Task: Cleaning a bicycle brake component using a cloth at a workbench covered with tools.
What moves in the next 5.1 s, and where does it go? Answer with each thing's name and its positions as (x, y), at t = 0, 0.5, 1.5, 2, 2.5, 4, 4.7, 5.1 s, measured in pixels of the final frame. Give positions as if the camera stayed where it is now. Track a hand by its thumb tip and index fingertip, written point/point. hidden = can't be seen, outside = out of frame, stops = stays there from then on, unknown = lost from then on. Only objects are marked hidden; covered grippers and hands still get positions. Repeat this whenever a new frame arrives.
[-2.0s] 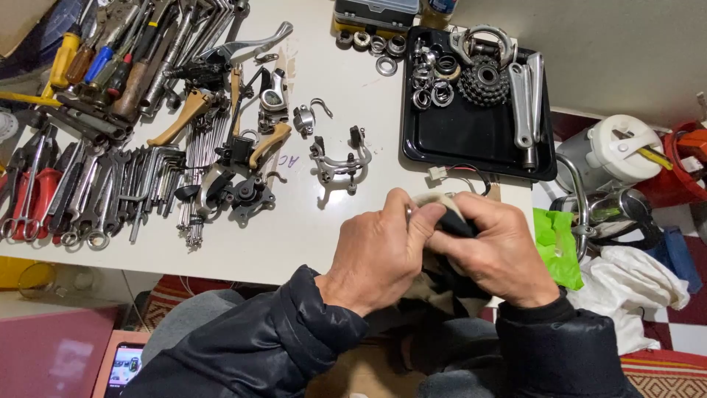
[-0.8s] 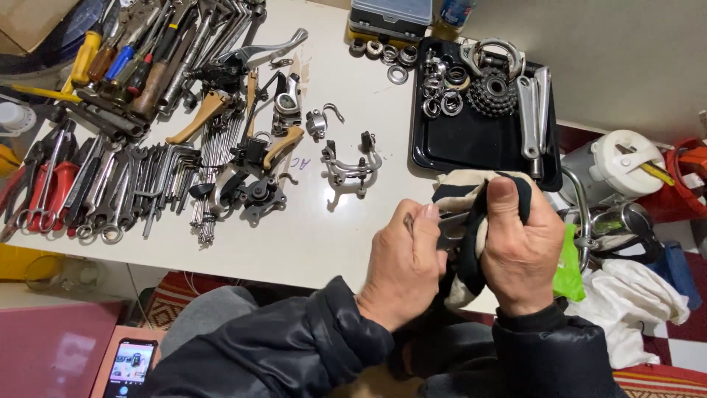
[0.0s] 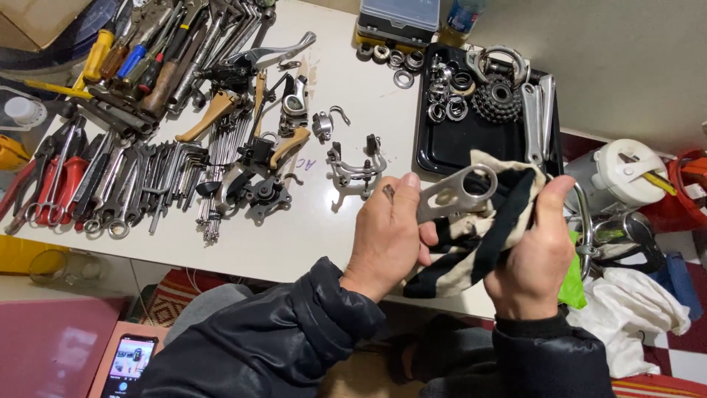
black and cream striped cloth: (486, 227) (475, 240) (470, 245) (471, 257) (466, 259) (469, 237) (460, 245) (488, 225)
silver metal bracket with holes: (442, 198) (446, 206) (439, 212) (441, 219) (439, 205) (442, 203) (430, 211) (431, 201)
left hand: (409, 174)/(423, 205) (432, 192)/(429, 218) (416, 190)/(425, 222) (433, 210)/(433, 238) (421, 191)/(417, 209) (442, 189)/(423, 209) (441, 212)/(427, 212) (446, 191)/(441, 212)
right hand: (570, 184)/(516, 193) (489, 186)/(481, 215) (460, 200)/(462, 207) (454, 211)/(455, 212) (455, 208)/(456, 210) (455, 228)/(449, 208) (442, 258)/(443, 264) (486, 209)/(492, 169)

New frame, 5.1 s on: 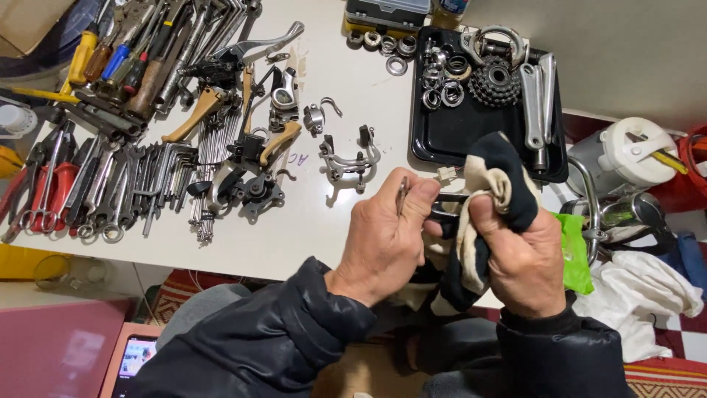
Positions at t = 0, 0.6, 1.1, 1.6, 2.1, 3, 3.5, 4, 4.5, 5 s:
black and cream striped cloth: (482, 216) (471, 224) (460, 235) (488, 217) (447, 208) (427, 198) (498, 208) (453, 194) (469, 215) (439, 196)
silver metal bracket with holes: (420, 193) (429, 192) (426, 167) (407, 163) (414, 190) (433, 177) (421, 180) (430, 214) (414, 175) (419, 174)
left hand: (434, 183)/(431, 204) (431, 179)/(425, 200) (442, 191)/(453, 186) (404, 165)/(421, 175) (406, 166)/(436, 204) (402, 158)/(414, 219) (422, 196)/(440, 197) (440, 231)/(440, 243) (406, 179)/(426, 195) (407, 178)/(423, 211)
right hand: (478, 199)/(484, 157) (464, 205)/(462, 170) (469, 199)/(450, 194) (520, 180)/(503, 146) (443, 197)/(439, 209) (419, 218)/(411, 217) (545, 171)/(546, 164) (446, 183)/(473, 208) (484, 187)/(477, 186) (449, 205)/(438, 209)

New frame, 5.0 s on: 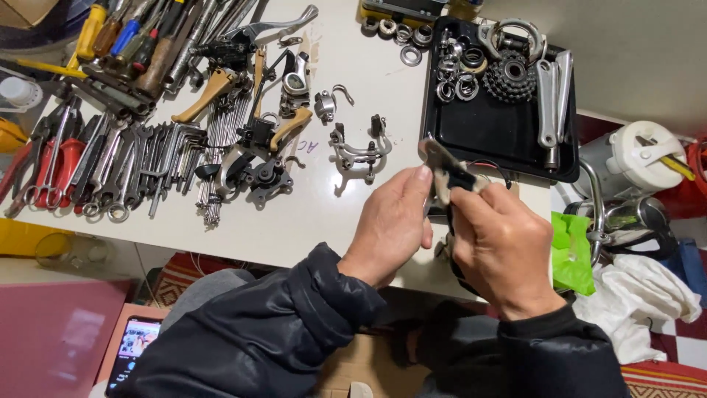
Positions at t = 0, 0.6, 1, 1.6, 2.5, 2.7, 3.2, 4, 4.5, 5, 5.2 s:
black and cream striped cloth: (453, 188) (455, 223) (452, 215) (446, 232) (479, 222) (448, 213) (489, 223) (453, 215) (501, 195) (436, 178) (450, 190)
silver metal bracket with holes: (435, 164) (438, 162) (435, 186) (437, 188) (439, 191) (428, 164) (451, 182) (432, 186) (447, 189) (442, 193) (440, 195)
left hand: (422, 167)/(437, 202) (446, 167)/(450, 219) (428, 149)/(462, 196) (438, 155)/(446, 249) (438, 152)/(462, 203) (441, 163)/(454, 222) (467, 194)/(467, 198) (450, 212)/(464, 221) (445, 213)/(473, 215) (447, 233)/(451, 244) (434, 223)/(452, 240)
right hand: (462, 197)/(451, 201) (466, 188)/(457, 175) (461, 185)/(459, 178) (447, 195)/(443, 212) (496, 176)/(495, 182) (451, 197)/(448, 201) (523, 158)/(517, 179) (474, 179)/(468, 192) (560, 167)/(547, 168) (448, 179)/(443, 179) (474, 169)/(468, 171)

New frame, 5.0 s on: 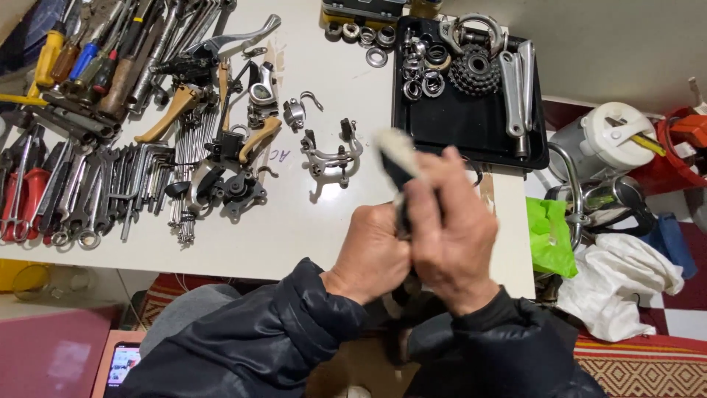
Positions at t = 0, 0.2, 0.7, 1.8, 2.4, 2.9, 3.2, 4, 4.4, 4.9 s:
black and cream striped cloth: (399, 177) (417, 187) (436, 243) (427, 199) (435, 245) (429, 201) (444, 230) (440, 244) (424, 215) (441, 261)
silver metal bracket with holes: (411, 191) (410, 193) (427, 216) (403, 205) (409, 221) (414, 234) (417, 242) (408, 233) (404, 229) (432, 251)
left hand: (421, 230)/(425, 241) (406, 221)/(425, 237) (423, 229)/(451, 232) (415, 240)/(425, 244) (428, 255)/(432, 258) (437, 246)/(429, 250) (446, 261)/(439, 265) (423, 254)/(413, 264) (423, 234)/(420, 254) (443, 215)/(437, 249)
right hand: (409, 178)/(406, 178) (438, 164)/(433, 168) (455, 154)/(441, 183) (439, 218)/(434, 163) (447, 183)/(450, 225) (448, 202)/(440, 152) (437, 228)/(436, 184) (438, 172)/(443, 173) (428, 184)/(423, 169) (462, 161)/(430, 190)

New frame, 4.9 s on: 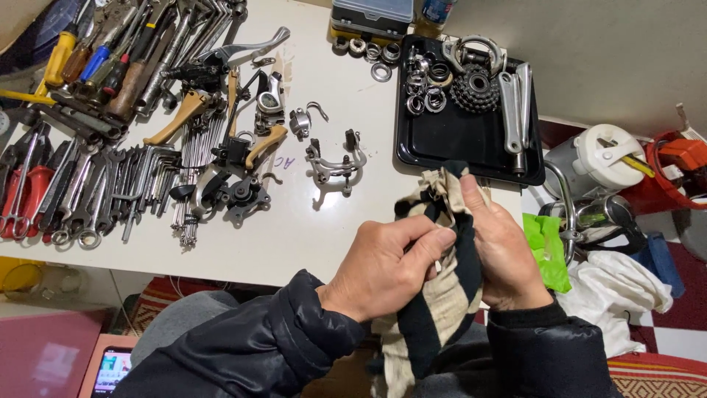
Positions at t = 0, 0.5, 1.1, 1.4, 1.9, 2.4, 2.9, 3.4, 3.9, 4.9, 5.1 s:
black and cream striped cloth: (442, 271) (437, 204) (451, 230) (457, 209) (429, 208) (431, 215) (430, 205) (433, 243) (434, 196) (460, 201) (447, 195)
silver metal bracket with holes: (435, 261) (403, 233) (430, 210) (423, 216) (412, 249) (412, 250) (413, 250) (406, 228) (399, 207) (367, 194) hidden
left hand: (447, 226)/(440, 259) (409, 185)/(417, 230) (432, 201)/(432, 237) (418, 184)/(423, 233) (405, 181)/(428, 253) (412, 181)/(426, 259) (416, 190)/(422, 262) (427, 197)/(420, 261) (449, 211)/(414, 227) (378, 191)/(391, 183) (422, 205)/(438, 214)
right hand: (464, 174)/(433, 201) (410, 225)/(429, 191) (463, 186)/(445, 199) (484, 176)/(469, 160) (418, 221)/(407, 206) (424, 214)/(419, 221) (423, 187)/(417, 203) (440, 183)/(417, 193) (432, 188)/(430, 191) (512, 214)/(517, 181) (457, 202)/(468, 163)

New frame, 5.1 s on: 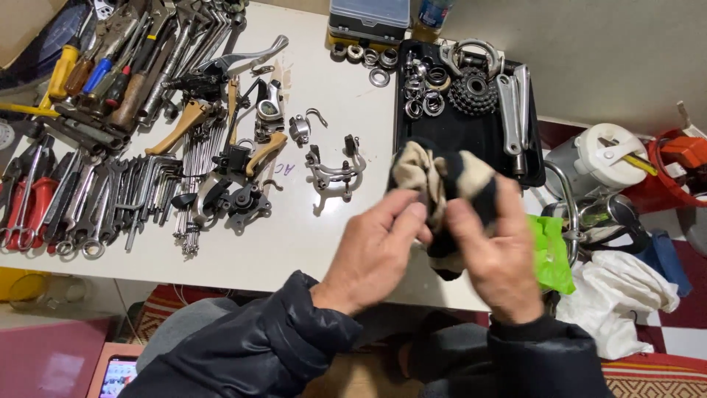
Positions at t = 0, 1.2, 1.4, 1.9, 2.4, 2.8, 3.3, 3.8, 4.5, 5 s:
black and cream striped cloth: (444, 199) (418, 206) (432, 212) (421, 206) (439, 208) (433, 221) (441, 248) (439, 242) (452, 244) (459, 223)
silver metal bracket with holes: hidden hidden (414, 247) (415, 247) (417, 247) (418, 247) (412, 253) (418, 256) (427, 261) (428, 236)
left hand: (419, 209)/(436, 218) (393, 174)/(417, 254) (411, 185)/(433, 258) (417, 188)/(415, 258) (433, 191)/(430, 265) (467, 231)/(432, 286) (444, 234)/(424, 263) (430, 257)/(409, 267) (442, 251)/(426, 264) (440, 232)/(434, 242)
right hand: (454, 205)/(464, 167) (413, 240)/(404, 221) (420, 214)/(418, 199) (414, 216)/(410, 203) (469, 195)/(463, 184) (429, 227)/(419, 212) (447, 200)/(436, 201) (427, 224)/(438, 242) (437, 223)/(437, 241) (486, 177)/(473, 181)

